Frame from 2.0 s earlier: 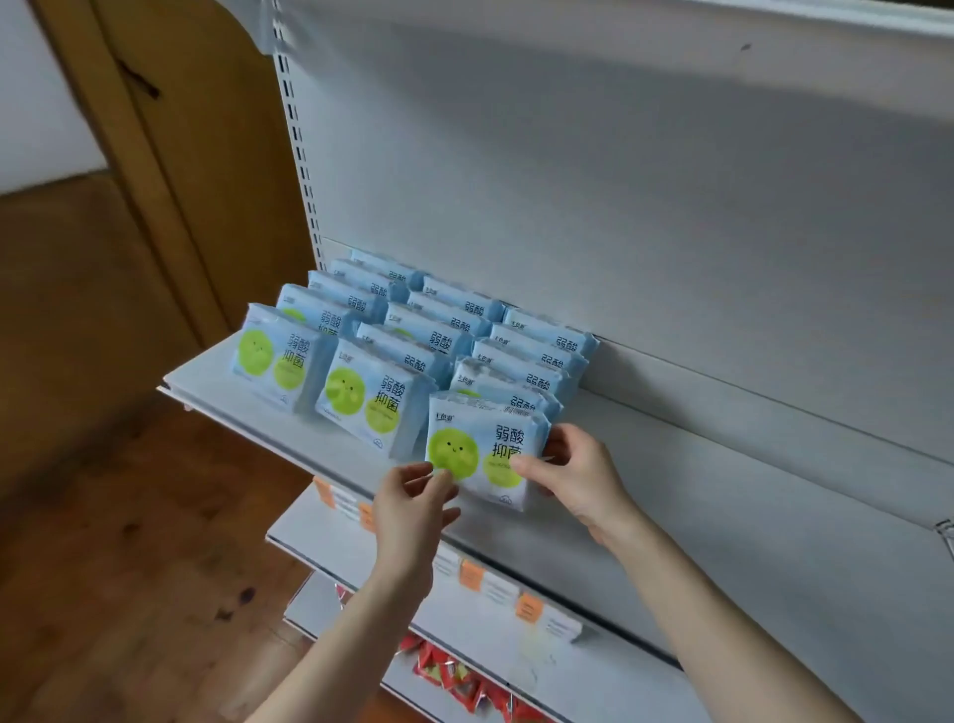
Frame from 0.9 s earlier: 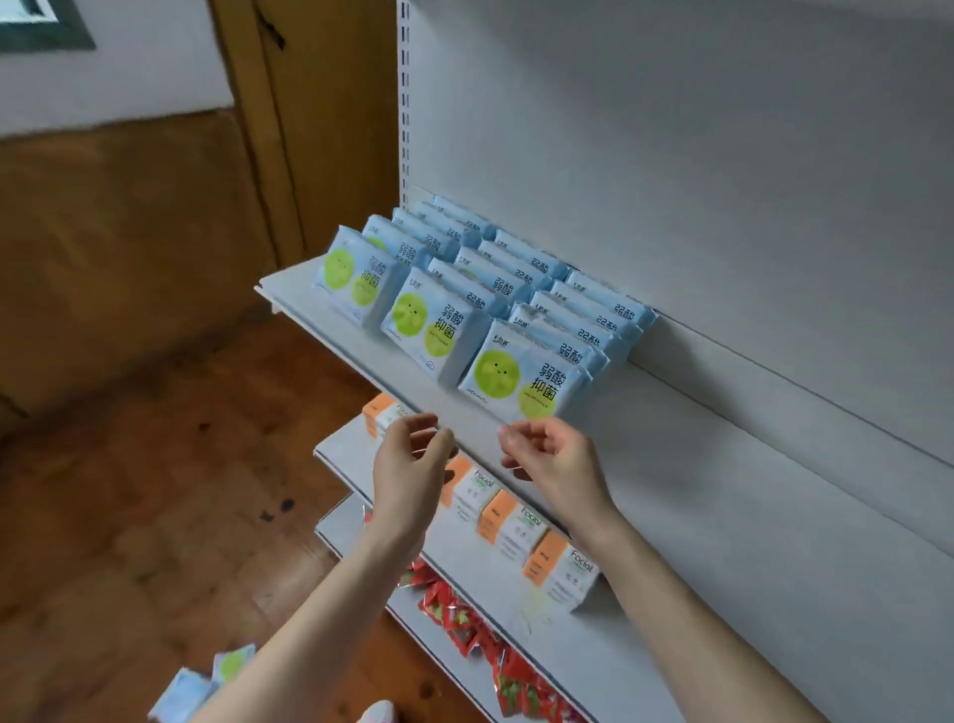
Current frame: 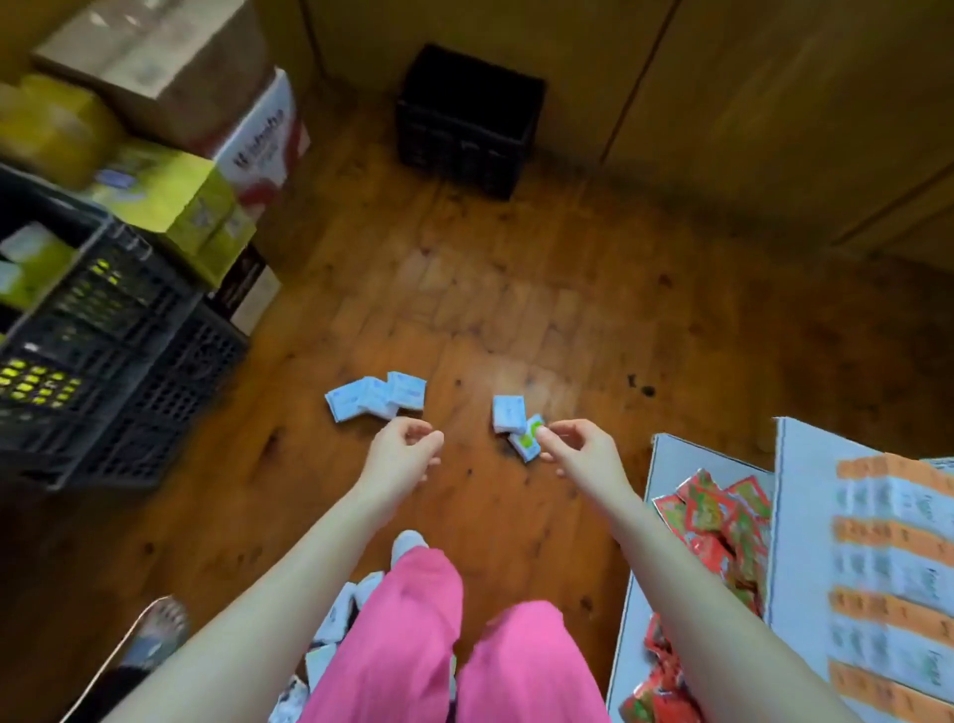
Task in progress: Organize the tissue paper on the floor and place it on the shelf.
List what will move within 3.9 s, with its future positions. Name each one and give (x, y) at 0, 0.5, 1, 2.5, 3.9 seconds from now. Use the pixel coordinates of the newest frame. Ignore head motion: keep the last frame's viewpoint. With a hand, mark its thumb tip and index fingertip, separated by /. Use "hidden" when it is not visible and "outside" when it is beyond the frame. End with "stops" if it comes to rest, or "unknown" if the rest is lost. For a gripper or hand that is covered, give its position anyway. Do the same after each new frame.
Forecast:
light blue tissue pack with green circles: (347, 401) (347, 401) (347, 401) (346, 436) (726, 323)
light blue tissue pack with green circles: (377, 397) (377, 397) (377, 397) (350, 430) (740, 333)
light blue tissue pack with green circles: (405, 391) (405, 391) (405, 391) (345, 398) (792, 403)
left hand: (437, 432)/(435, 426) (378, 408)/(373, 409) (379, 407)/(363, 415) (344, 431)/(344, 426) (717, 326)/(710, 320)
right hand: (534, 430)/(541, 431) (442, 400)/(453, 401) (411, 397)/(420, 388) (351, 413)/(357, 388) (806, 396)/(801, 402)

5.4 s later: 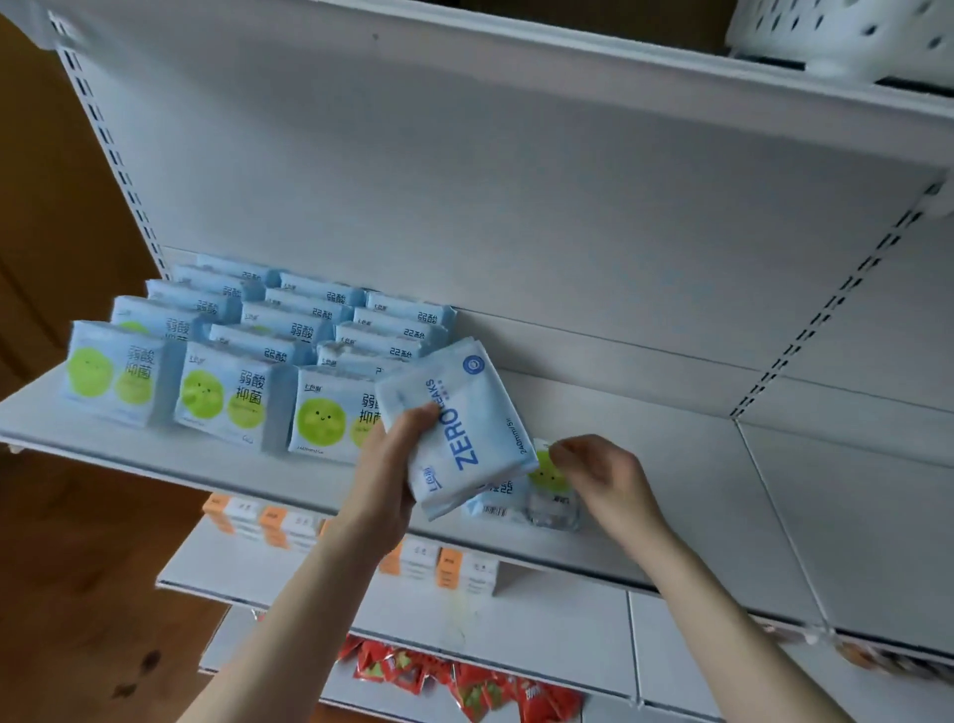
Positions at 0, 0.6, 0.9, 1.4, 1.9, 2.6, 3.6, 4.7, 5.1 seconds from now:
light blue tissue pack with green circles: (465, 432) (436, 431) (476, 415) (596, 385) (565, 380) (493, 332) (502, 326) stops
light blue tissue pack with green circles: (453, 426) (545, 446) (607, 400) (603, 458) (603, 454) (603, 454) (612, 413) (538, 352) (487, 371)
left hand: (443, 413)/(452, 402) (474, 412)/(489, 414) (472, 424)/(467, 414) (545, 418)/(566, 383) (503, 431)/(518, 371) (474, 379)/(480, 384) (594, 406)/(583, 384) (503, 381)/(491, 384) (473, 393)/(473, 395)
right hand: (549, 453)/(548, 454) (553, 448)/(538, 439) (620, 406)/(629, 398) (601, 433)/(608, 424) (570, 366)/(570, 358) (510, 358)/(525, 331) (653, 423)/(651, 418) (555, 384)/(564, 362) (512, 385)/(518, 364)

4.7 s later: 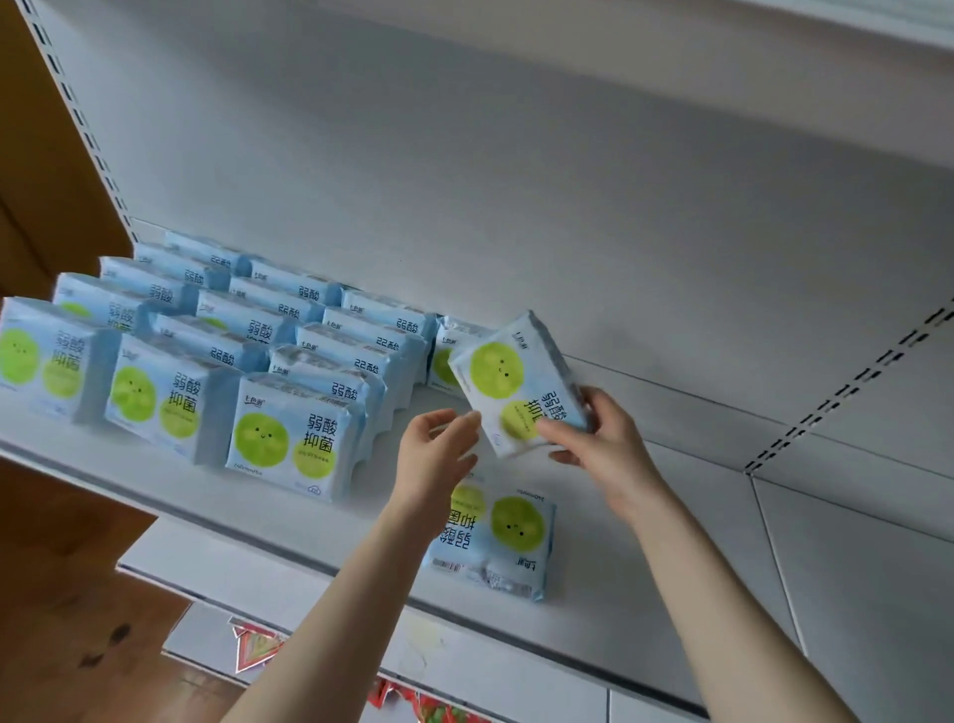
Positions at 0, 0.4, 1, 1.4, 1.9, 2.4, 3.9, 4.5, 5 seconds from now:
light blue tissue pack with green circles: (517, 386) (461, 398) (462, 386) (462, 386) (462, 386) (462, 386) (462, 386) hidden hidden
light blue tissue pack with green circles: (490, 535) (490, 535) (490, 535) (496, 529) (470, 477) (463, 466) (449, 415) (442, 424) (442, 424)
left hand: (477, 412)/(465, 412) (446, 418)/(445, 421) (463, 424)/(449, 443) (465, 492)/(429, 503) (455, 509)/(459, 506) (432, 493)/(431, 500) (413, 464)/(425, 472) outside outside
right hand: (537, 423)/(550, 397) (494, 412)/(504, 388) (520, 412)/(533, 408) (529, 503)/(535, 519) (518, 524)/(505, 520) (505, 489)/(513, 458) (491, 421)/(496, 416) outside outside

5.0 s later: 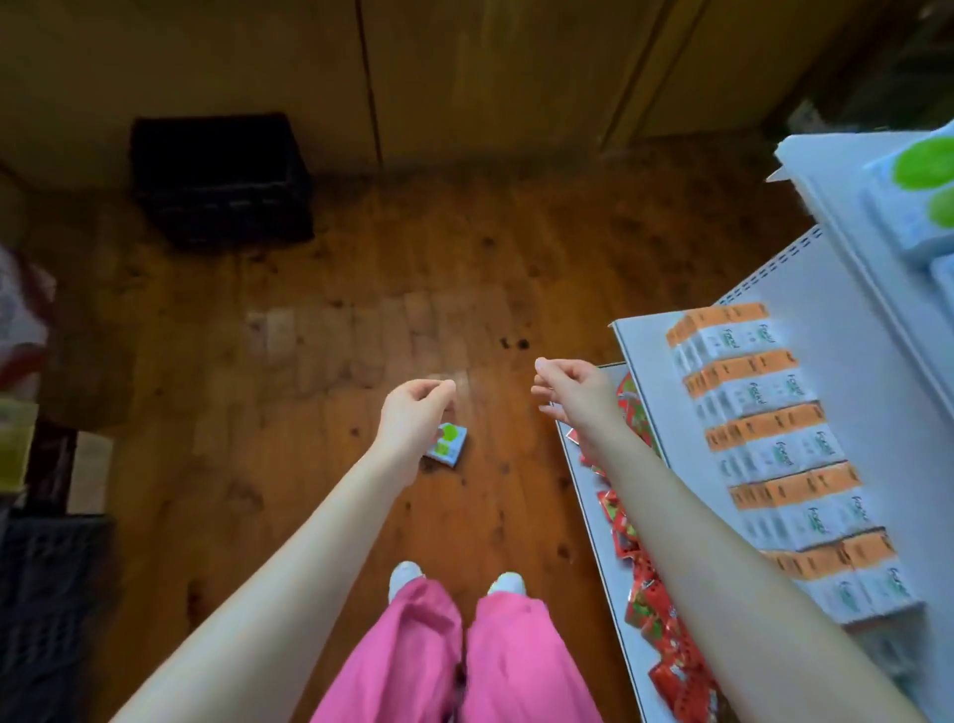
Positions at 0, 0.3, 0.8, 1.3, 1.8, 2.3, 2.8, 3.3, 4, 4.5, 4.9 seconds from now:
light blue tissue pack with green circles: (446, 443) (446, 443) (446, 443) (443, 441) (437, 441) (444, 414) (496, 357) (803, 364) outside outside hidden
light blue tissue pack with green circles: (418, 433) (418, 433) (418, 433) (414, 433) (415, 433) (388, 401) (419, 335) (663, 288) outside outside outside
left hand: (448, 384)/(456, 391) (397, 372)/(401, 378) (376, 401)/(375, 407) (400, 426)/(387, 443) (418, 430)/(413, 430) (392, 401)/(388, 397) (426, 332)/(420, 326) (668, 281)/(665, 272) outside outside outside
right hand: (538, 360)/(538, 366) (485, 361)/(489, 368) (453, 396)/(462, 402) (451, 429)/(462, 431) (444, 431)/(450, 434) (449, 407)/(458, 409) (517, 365)/(534, 360) (816, 393)/(828, 385) outside outside outside

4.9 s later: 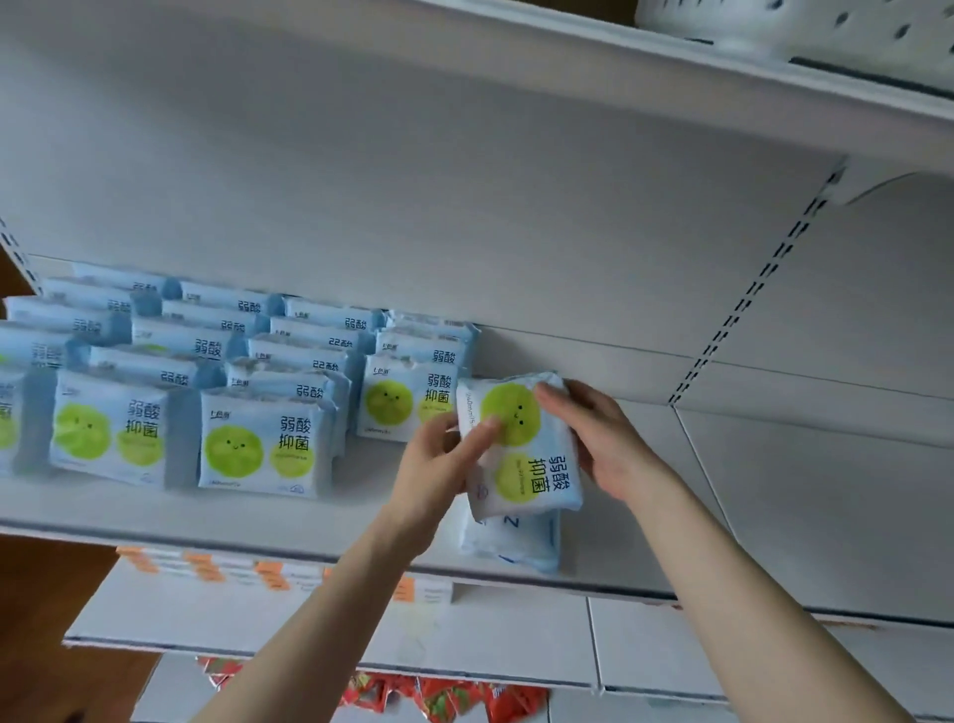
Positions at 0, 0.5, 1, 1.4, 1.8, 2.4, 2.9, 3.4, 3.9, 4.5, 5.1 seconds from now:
light blue tissue pack with green circles: (519, 444) (410, 429) (408, 421) (401, 398) stops
light blue tissue pack with green circles: (511, 537) (511, 537) (511, 537) (521, 503) (551, 509) (503, 411) (476, 467) (418, 440) (398, 461) stops
left hand: (499, 416)/(491, 422) (389, 449)/(401, 454) (382, 439)/(393, 437) (513, 492)/(457, 512) (542, 480)/(528, 492) (430, 405)/(412, 407) (452, 443)/(426, 423) (400, 441)/(399, 432) (365, 489)/(378, 509) (364, 486)/(376, 508) (363, 463)/(373, 471)
right hand: (535, 387)/(526, 390) (432, 421)/(441, 385) (432, 413)/(452, 384) (515, 444)/(524, 435) (540, 445)/(543, 435) (531, 416)/(508, 406) (499, 425)/(479, 437) (443, 472)/(450, 442) (434, 471)/(449, 453) (433, 460)/(452, 448) (419, 432)/(430, 417)

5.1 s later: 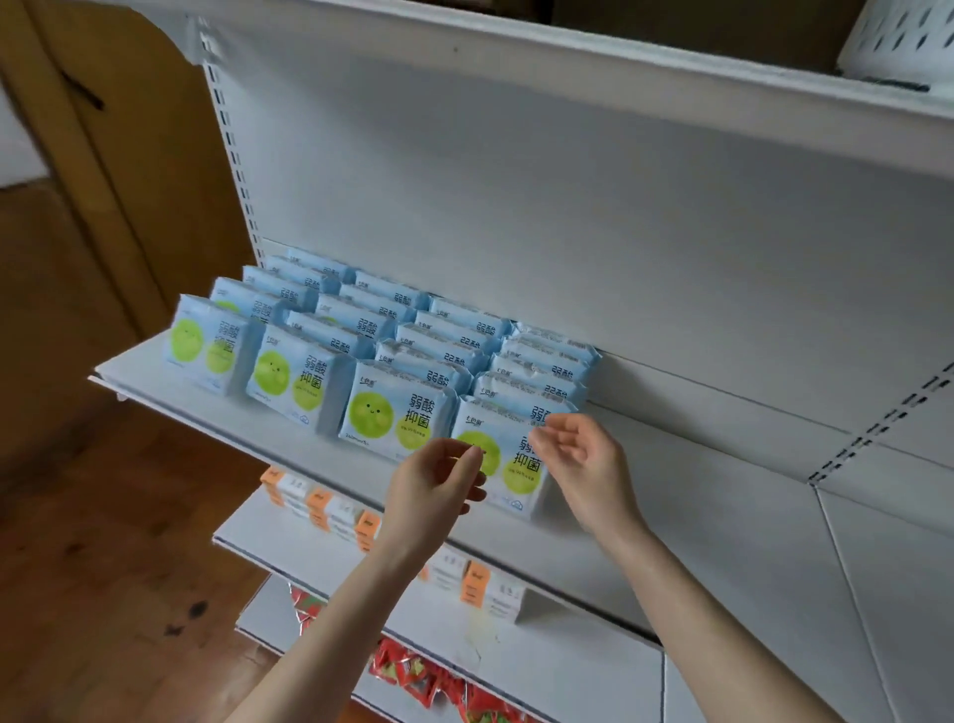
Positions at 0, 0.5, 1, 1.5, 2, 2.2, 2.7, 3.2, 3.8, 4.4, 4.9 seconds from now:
left hand: (473, 449)/(480, 459) (471, 591)/(483, 598) outside unknown
right hand: (527, 435)/(541, 423) (515, 526)/(521, 517) outside outside outside outside outside outside outside outside outside

